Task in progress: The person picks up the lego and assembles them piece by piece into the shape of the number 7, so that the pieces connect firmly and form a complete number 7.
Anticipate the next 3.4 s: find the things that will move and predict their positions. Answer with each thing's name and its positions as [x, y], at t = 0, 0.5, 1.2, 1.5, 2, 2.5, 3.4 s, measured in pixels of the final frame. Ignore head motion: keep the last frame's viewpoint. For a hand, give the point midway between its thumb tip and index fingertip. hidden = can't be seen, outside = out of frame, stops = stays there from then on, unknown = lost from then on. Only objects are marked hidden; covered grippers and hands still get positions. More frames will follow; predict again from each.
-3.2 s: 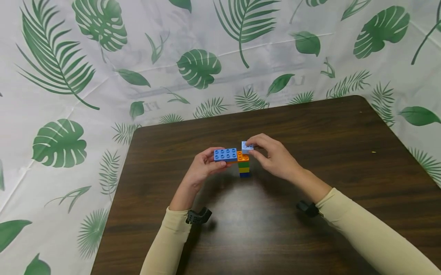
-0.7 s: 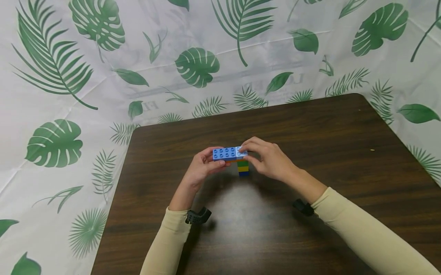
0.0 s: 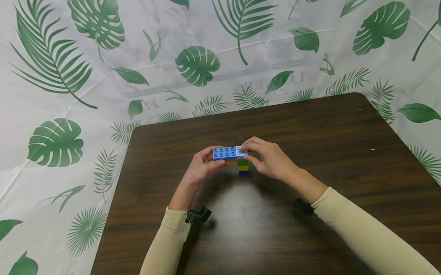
right hand: [244, 156] [244, 156] [244, 154] [245, 149] [250, 149] [250, 153] [250, 157]

